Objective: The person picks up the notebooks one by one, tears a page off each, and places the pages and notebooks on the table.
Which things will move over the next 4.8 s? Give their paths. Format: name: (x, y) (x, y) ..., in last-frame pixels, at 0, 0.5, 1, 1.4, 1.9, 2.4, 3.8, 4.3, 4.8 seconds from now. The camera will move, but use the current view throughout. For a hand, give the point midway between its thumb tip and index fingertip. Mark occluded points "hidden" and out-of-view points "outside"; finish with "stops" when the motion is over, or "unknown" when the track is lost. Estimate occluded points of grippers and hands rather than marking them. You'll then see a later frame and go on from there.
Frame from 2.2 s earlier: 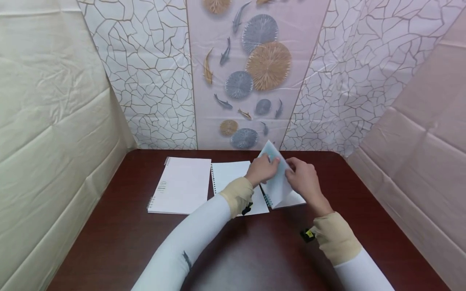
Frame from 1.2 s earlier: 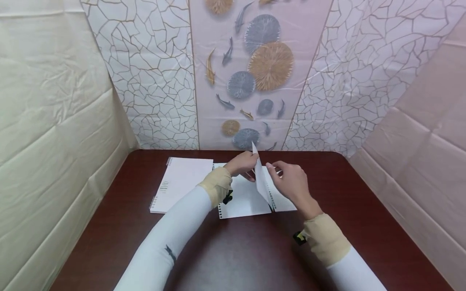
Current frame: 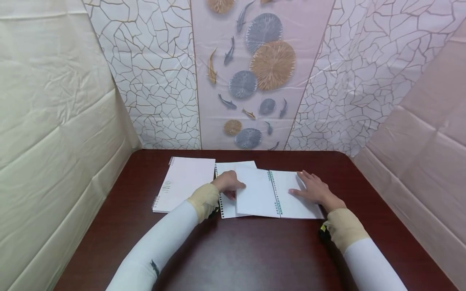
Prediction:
left hand: (245, 185) (245, 190) (286, 183) (287, 188) stops

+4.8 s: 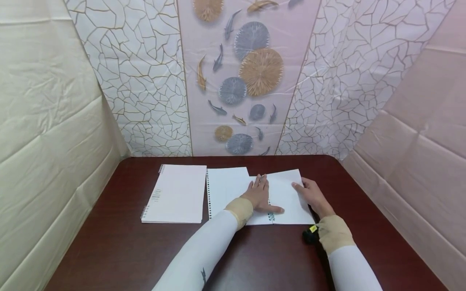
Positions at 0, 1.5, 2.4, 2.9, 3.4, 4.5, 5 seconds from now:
small white notebook page: (290, 198) (292, 195) (296, 198) (298, 197) (304, 194) (328, 188) (329, 194)
right hand: (297, 181) (304, 190) (307, 193) (309, 192) (317, 188) (340, 180) (340, 186)

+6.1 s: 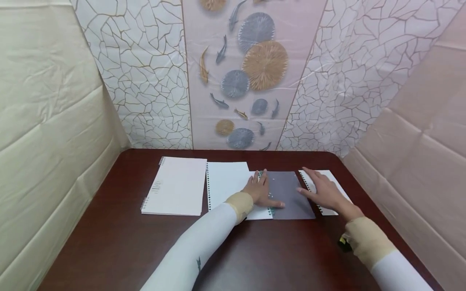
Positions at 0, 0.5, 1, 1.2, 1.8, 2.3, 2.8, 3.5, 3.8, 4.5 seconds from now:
left hand: (279, 189) (273, 174) (237, 173) (237, 176) (236, 178) (235, 173) (237, 169) (233, 179) (234, 177) (256, 164)
right hand: (305, 177) (294, 190) (295, 192) (295, 192) (294, 192) (294, 192) (294, 192) (294, 192) (293, 192) (268, 177)

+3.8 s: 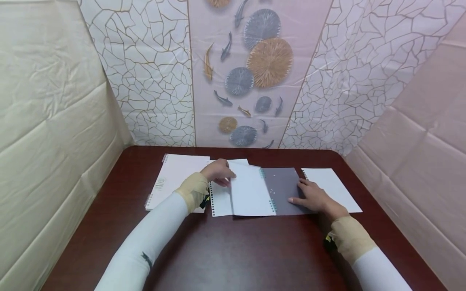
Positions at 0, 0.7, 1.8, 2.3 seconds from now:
small teal spiral notebook: (269, 191) (273, 190) (275, 188) (289, 183)
left hand: (237, 175) (259, 162) (265, 150) (278, 172)
right hand: (297, 190) (272, 176) (273, 175) (301, 175)

